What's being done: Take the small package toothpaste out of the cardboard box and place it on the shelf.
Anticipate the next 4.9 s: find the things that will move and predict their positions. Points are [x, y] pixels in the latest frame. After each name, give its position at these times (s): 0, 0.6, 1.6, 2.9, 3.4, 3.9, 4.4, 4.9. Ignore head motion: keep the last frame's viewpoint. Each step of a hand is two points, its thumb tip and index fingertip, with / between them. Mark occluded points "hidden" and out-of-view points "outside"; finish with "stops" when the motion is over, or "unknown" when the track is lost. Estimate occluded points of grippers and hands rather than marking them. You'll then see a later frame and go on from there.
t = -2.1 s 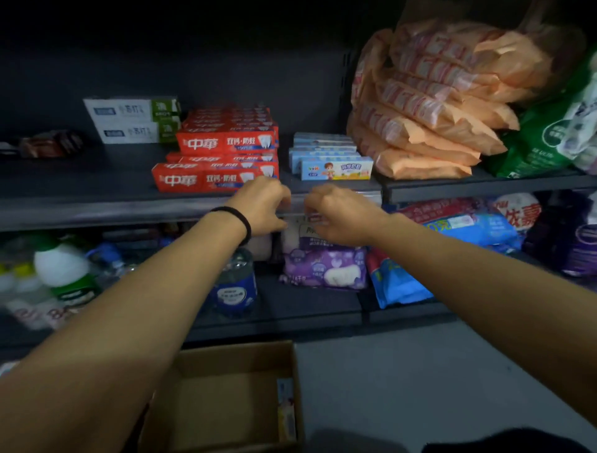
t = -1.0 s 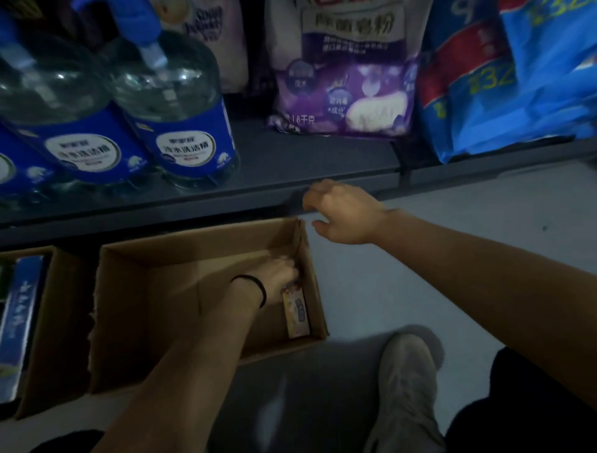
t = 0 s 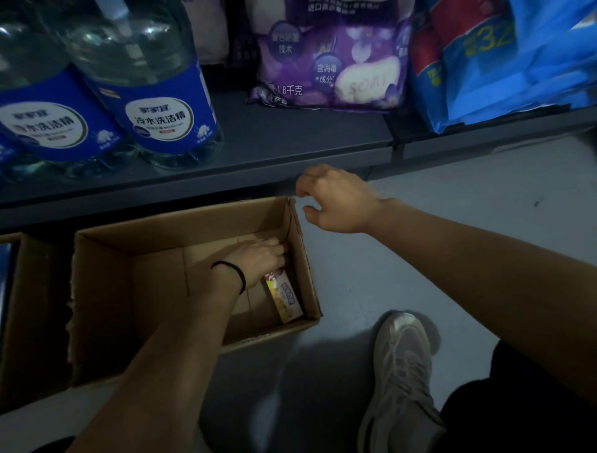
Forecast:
small light-blue children's toothpaste box: [280, 286] [253, 271] hidden hidden outside outside outside outside
left hand: [273, 260]/[285, 261] [240, 248]/[254, 235] unknown

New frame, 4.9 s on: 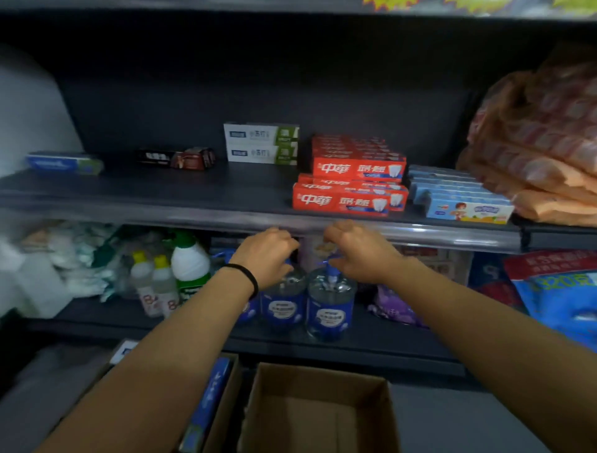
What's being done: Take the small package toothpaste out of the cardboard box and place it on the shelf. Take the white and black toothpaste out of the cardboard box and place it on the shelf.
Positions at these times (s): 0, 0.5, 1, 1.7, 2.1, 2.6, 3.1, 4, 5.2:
white and green toothpaste box: [147, 362] [147, 362] [147, 362] [147, 362] [147, 359] [144, 358] [149, 347] [112, 277] [207, 162]
left hand: [292, 262]/[296, 244] [178, 287]/[190, 263] [133, 344]/[152, 316] [114, 368]/[133, 348] [124, 368]/[143, 347] [118, 364]/[138, 342] [111, 357]/[131, 337] [64, 280]/[92, 234] [165, 173]/[176, 156]
right hand: [331, 257]/[328, 237] [215, 288]/[218, 266] [167, 344]/[176, 314] [168, 375]/[175, 345] [181, 371]/[183, 350] [167, 375]/[180, 347] [174, 364]/[184, 341] [155, 294]/[160, 264] [261, 171]/[249, 146]

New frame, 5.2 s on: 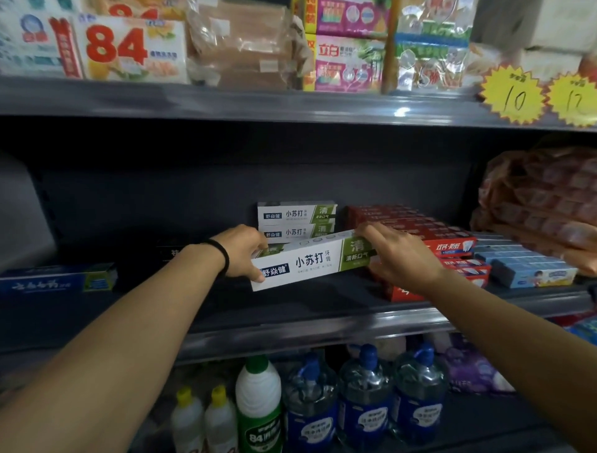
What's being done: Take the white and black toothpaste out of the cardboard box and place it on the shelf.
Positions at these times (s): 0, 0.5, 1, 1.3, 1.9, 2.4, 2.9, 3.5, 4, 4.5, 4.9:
white and green toothpaste box: [312, 260] [308, 247] [307, 257] [302, 248] [299, 238] stops
left hand: [264, 279]/[266, 255] [268, 255]/[268, 235] [274, 264]/[273, 250] [269, 255]/[266, 242] [262, 239]/[266, 228] [269, 243]/[270, 231] [270, 286]/[270, 256] outside outside outside outside
right hand: [380, 264]/[362, 238] [354, 248]/[346, 224] [345, 254]/[334, 234] [336, 242]/[327, 231] [332, 232]/[324, 220] [327, 236]/[318, 220] [305, 276]/[301, 242] outside outside outside outside

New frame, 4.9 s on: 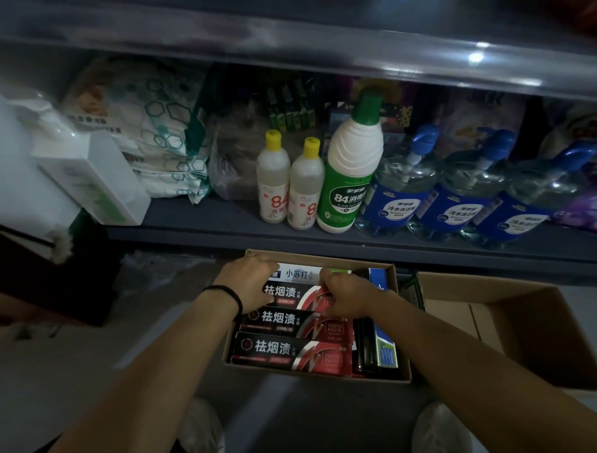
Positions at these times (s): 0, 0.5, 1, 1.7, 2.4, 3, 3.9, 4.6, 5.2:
black and red toothpaste box: [290, 295] [296, 293] [332, 263] [340, 261] [346, 258] [363, 231] outside outside outside
black and red toothpaste box: [293, 324] [293, 324] [293, 324] [299, 324] [297, 324] [309, 297] [236, 5] outside outside
left hand: [275, 293]/[279, 267] [273, 293]/[278, 267] [286, 313]/[295, 284] [286, 340]/[293, 305] [285, 332]/[294, 302] [289, 294]/[302, 263] outside outside outside
right hand: [322, 310]/[320, 278] [333, 305]/[329, 282] [368, 272]/[369, 250] [375, 276]/[377, 255] [376, 272]/[382, 251] [408, 250]/[408, 224] outside outside outside

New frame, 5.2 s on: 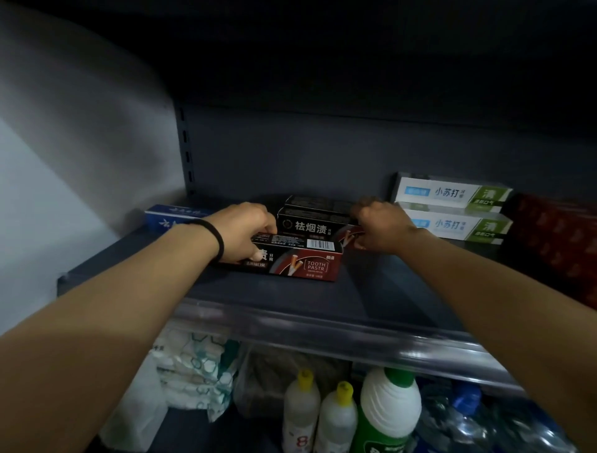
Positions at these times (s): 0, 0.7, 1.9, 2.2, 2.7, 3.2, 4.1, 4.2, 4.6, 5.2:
black and red toothpaste box: [323, 226] [336, 221] stops
black and red toothpaste box: [285, 258] [313, 253] [334, 243] stops
left hand: [262, 255]/[276, 231] [293, 250]/[307, 223] [300, 230]/[312, 218] [309, 234]/[321, 220] [358, 315]/[374, 276] outside outside outside outside outside
right hand: [356, 241]/[353, 213] [361, 262]/[349, 240] [379, 249]/[375, 229] [382, 251]/[376, 229] [438, 312]/[428, 265] outside outside outside outside outside

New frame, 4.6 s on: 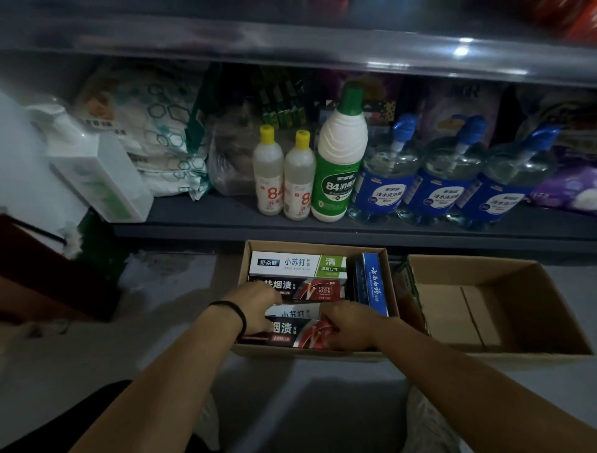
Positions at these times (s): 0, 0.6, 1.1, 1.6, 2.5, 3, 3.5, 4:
black and red toothpaste box: [296, 333] [301, 308] [336, 257] [342, 233] [337, 231] [360, 183] [360, 29] outside
black and red toothpaste box: [296, 289] [296, 289] [296, 289] [296, 288] [300, 292] [307, 248] [274, 125] outside
left hand: [273, 325]/[278, 312] [261, 310]/[265, 295] [278, 304]/[283, 283] [275, 291]/[285, 279] [279, 300]/[288, 276] [283, 253]/[290, 228] [214, 118]/[233, 72] outside
right hand: [322, 338]/[318, 315] [340, 316]/[337, 294] [369, 268]/[377, 248] [368, 246]/[378, 228] [361, 245]/[370, 227] [405, 205]/[414, 180] [437, 70]/[458, 23] outside

